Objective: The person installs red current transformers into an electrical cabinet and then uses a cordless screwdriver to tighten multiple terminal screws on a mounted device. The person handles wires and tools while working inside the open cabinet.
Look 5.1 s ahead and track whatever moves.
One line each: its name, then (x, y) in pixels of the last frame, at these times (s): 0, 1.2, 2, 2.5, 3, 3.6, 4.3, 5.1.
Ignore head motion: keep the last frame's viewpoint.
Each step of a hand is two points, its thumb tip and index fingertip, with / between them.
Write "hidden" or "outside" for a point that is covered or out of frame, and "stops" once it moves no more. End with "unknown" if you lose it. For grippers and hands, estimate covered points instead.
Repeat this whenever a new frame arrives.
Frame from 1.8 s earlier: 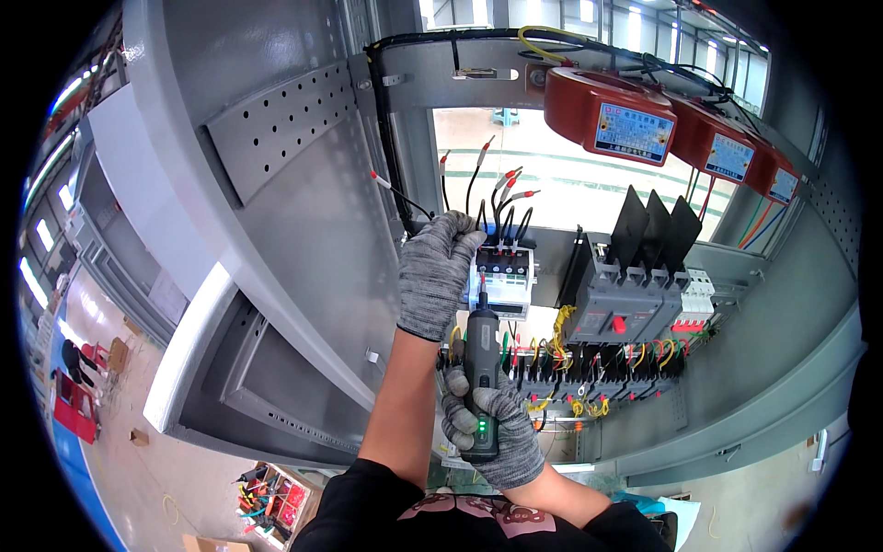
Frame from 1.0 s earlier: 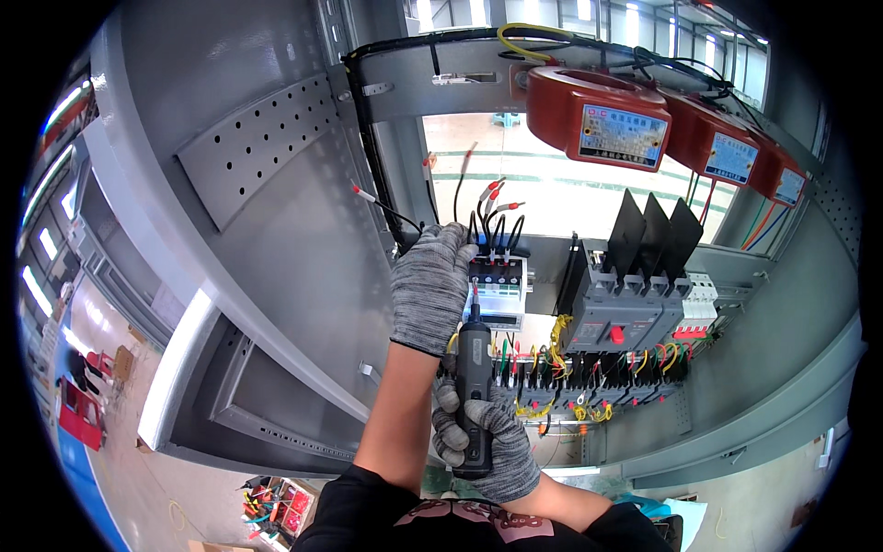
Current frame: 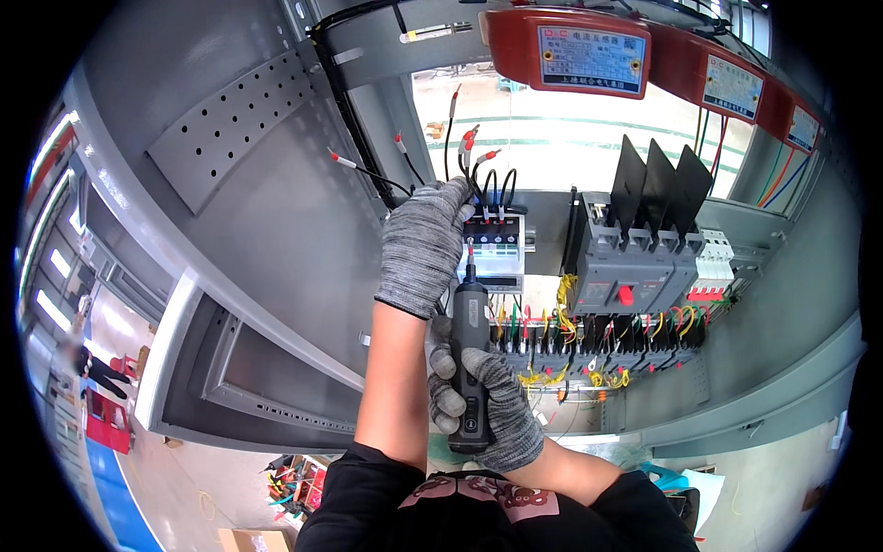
dark gray cordless screwdriver: (470, 356) (464, 356) (459, 363) (486, 422) (534, 498) (551, 495) (540, 486) (497, 393)
left hand: (466, 206)/(457, 197) (471, 208)/(459, 199) (474, 206)/(457, 196) (471, 195)/(457, 188) (473, 189)/(450, 182) (459, 196)/(447, 186) (462, 197)/(450, 188) (492, 317)/(482, 278)
right hand: (474, 350)/(442, 333) (450, 354)/(439, 342) (455, 349)/(444, 331) (480, 429)/(459, 387) (532, 516)/(507, 475) (556, 496)/(532, 485) (541, 493)/(517, 481) (495, 406)/(492, 381)

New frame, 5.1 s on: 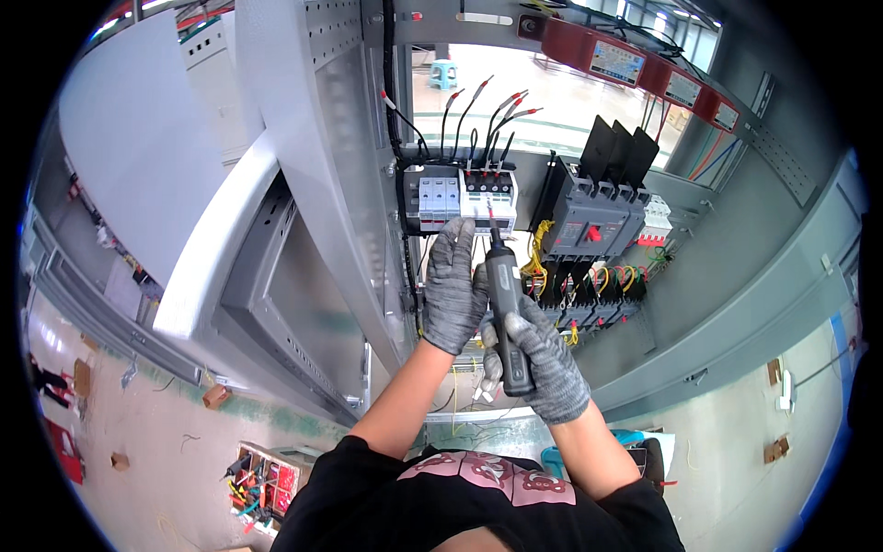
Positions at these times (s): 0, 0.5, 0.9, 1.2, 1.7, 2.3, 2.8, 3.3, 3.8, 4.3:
dark gray cordless screwdriver: (508, 312) (490, 296) (496, 296) (494, 292) (492, 291) (488, 293) (486, 297) (483, 290) stops
left hand: (475, 262)/(469, 225) (475, 270)/(476, 230) (491, 279)/(476, 228) (488, 276)/(481, 229) (494, 279)/(476, 230) (487, 279)/(477, 233) (486, 277)/(477, 235) (494, 284)/(472, 230) stops
right hand: (512, 319)/(497, 306) (496, 298)/(482, 281) (510, 289)/(477, 281) (507, 302)/(484, 278) (500, 303)/(480, 282) (497, 306)/(474, 289) (492, 311)/(476, 288) (489, 303)/(471, 288) stops

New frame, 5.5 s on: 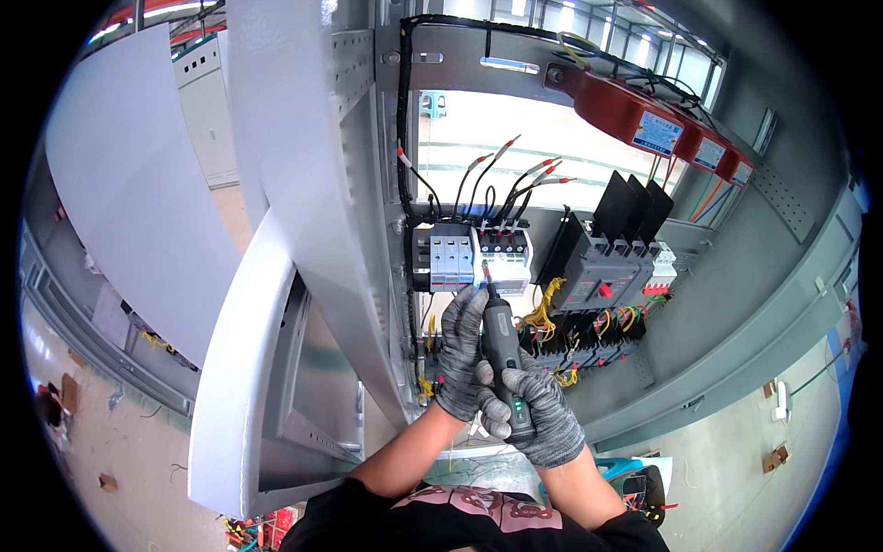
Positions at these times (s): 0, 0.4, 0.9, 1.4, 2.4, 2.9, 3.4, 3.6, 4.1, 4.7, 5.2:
dark gray cordless screwdriver: (505, 363) (503, 358) (502, 358) (499, 359) (563, 445) (553, 448) (528, 445) (530, 442) (537, 436) stops
black wire with red ferrule: (519, 182) (519, 182) (519, 182) (519, 182) (508, 174) (489, 182) (472, 221) (489, 213) (501, 266) (478, 266) (475, 268)
black wire with red ferrule: (530, 186) (530, 186) (530, 186) (530, 186) (509, 180) (491, 189) (475, 226) (489, 219) (502, 279) (483, 282) (481, 283)
left hand: (503, 349)/(483, 294) (500, 346)/(480, 295) (505, 345)/(479, 295) (497, 336)/(477, 293) (525, 170)/(515, 154) (508, 177)/(503, 167) (472, 235)/(469, 222) (487, 215)/(485, 200) (491, 297)/(496, 287) (491, 312)/(480, 296) (489, 316)/(485, 296)
right hand: (509, 376)/(489, 348) (509, 367)/(487, 353) (506, 370)/(488, 354) (504, 374)/(490, 347) (563, 461)/(553, 445) (554, 470)/(539, 443) (533, 458)/(515, 443) (536, 454)/(517, 436) (542, 450)/(523, 438) stops

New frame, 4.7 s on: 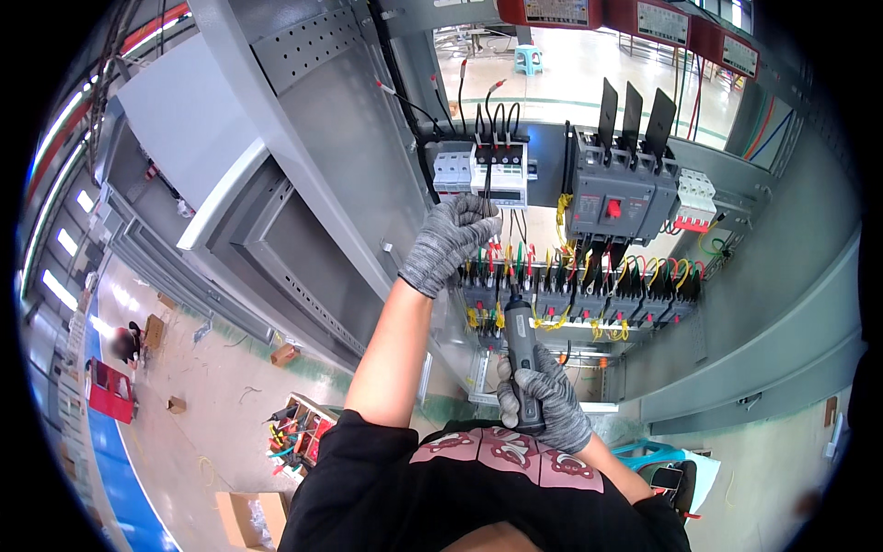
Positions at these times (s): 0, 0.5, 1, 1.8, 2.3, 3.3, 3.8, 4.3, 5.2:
dark gray cordless screwdriver: (523, 360) (518, 355) (521, 350) (521, 352) (520, 343) (513, 295) (498, 273) (494, 268) (481, 264)
black wire with red ferrule: (487, 182) (481, 183) (478, 173) (477, 174) (476, 162) (496, 120) stops
left hand: (496, 225)/(490, 211) (492, 228)/(492, 210) (495, 216)/(492, 207) (495, 211)/(495, 215) (488, 192)/(487, 184) (489, 151)/(482, 136) stops
right hand: (520, 374)/(510, 359) (517, 370)/(508, 357) (519, 365)/(509, 348) (517, 367)/(510, 349) (519, 360)/(512, 340) (510, 313)/(502, 291) (500, 282)/(488, 277) (492, 275)/(483, 258) (489, 259)/(466, 263)

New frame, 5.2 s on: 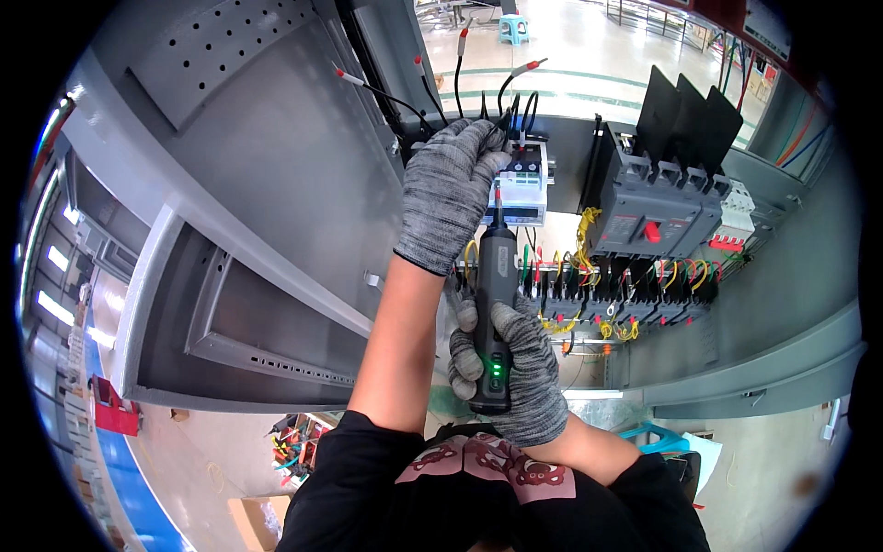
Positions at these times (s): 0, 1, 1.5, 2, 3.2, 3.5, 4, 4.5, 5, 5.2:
dark gray cordless screwdriver: (494, 312) (495, 309) (492, 312) (508, 313) (523, 368) (519, 368) (534, 368) (533, 377) (526, 383) (520, 379)
black wire with red ferrule: hidden hidden hidden hidden (485, 156) (482, 151) (478, 102) (484, 120) (461, 163) (465, 146)
black wire with red ferrule: (502, 88) (502, 88) (502, 88) (502, 88) (502, 88) (502, 88) (502, 88) (500, 98) (473, 154) (476, 143)
left hand: (498, 155)/(488, 133) (500, 154)/(488, 134) (503, 157)/(492, 137) (488, 135)/(491, 137) (485, 168)/(485, 167) (482, 160)/(480, 156) (446, 128)/(449, 115) (501, 82)/(508, 88) (479, 183)/(469, 156) (477, 171)/(472, 152)
right hand: (504, 307)/(474, 308) (494, 297)/(478, 301) (482, 301)/(473, 297) (492, 311)/(491, 299) (517, 374)/(515, 340) (514, 375)/(510, 348) (529, 374)/(520, 353) (531, 383)/(522, 358) (522, 390)/(514, 367) (514, 388)/(507, 362)

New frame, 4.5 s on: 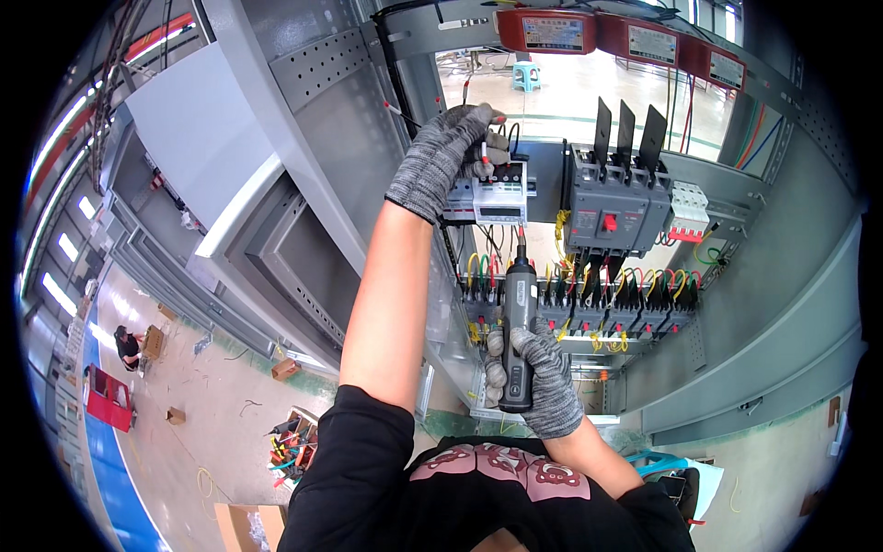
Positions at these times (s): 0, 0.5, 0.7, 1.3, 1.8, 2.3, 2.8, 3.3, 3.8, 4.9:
dark gray cordless screwdriver: (519, 331) (512, 335) (508, 333) (506, 322) (501, 308) (501, 307) (502, 307) (503, 297) (494, 280) (483, 278)
black wire with red ferrule: (484, 142) (469, 175) (472, 164) (484, 148) (489, 154) stops
black wire with red ferrule: (491, 124) (476, 164) (479, 158) (488, 146) stops
left hand: (495, 116)/(502, 121) (481, 188)/(475, 170) (480, 181)/(478, 169) (489, 168)/(482, 152) (489, 170)/(484, 155) (485, 171)/(482, 160) (490, 175)/(485, 164) (490, 177)/(481, 161) stops
right hand: (516, 333)/(511, 318) (509, 337)/(504, 323) (502, 337)/(499, 322) (503, 328)/(498, 317) (499, 313)/(493, 304) (499, 313)/(487, 300) (501, 314)/(490, 297) (506, 300)/(488, 291) (493, 277)/(484, 268) (476, 269)/(467, 263)

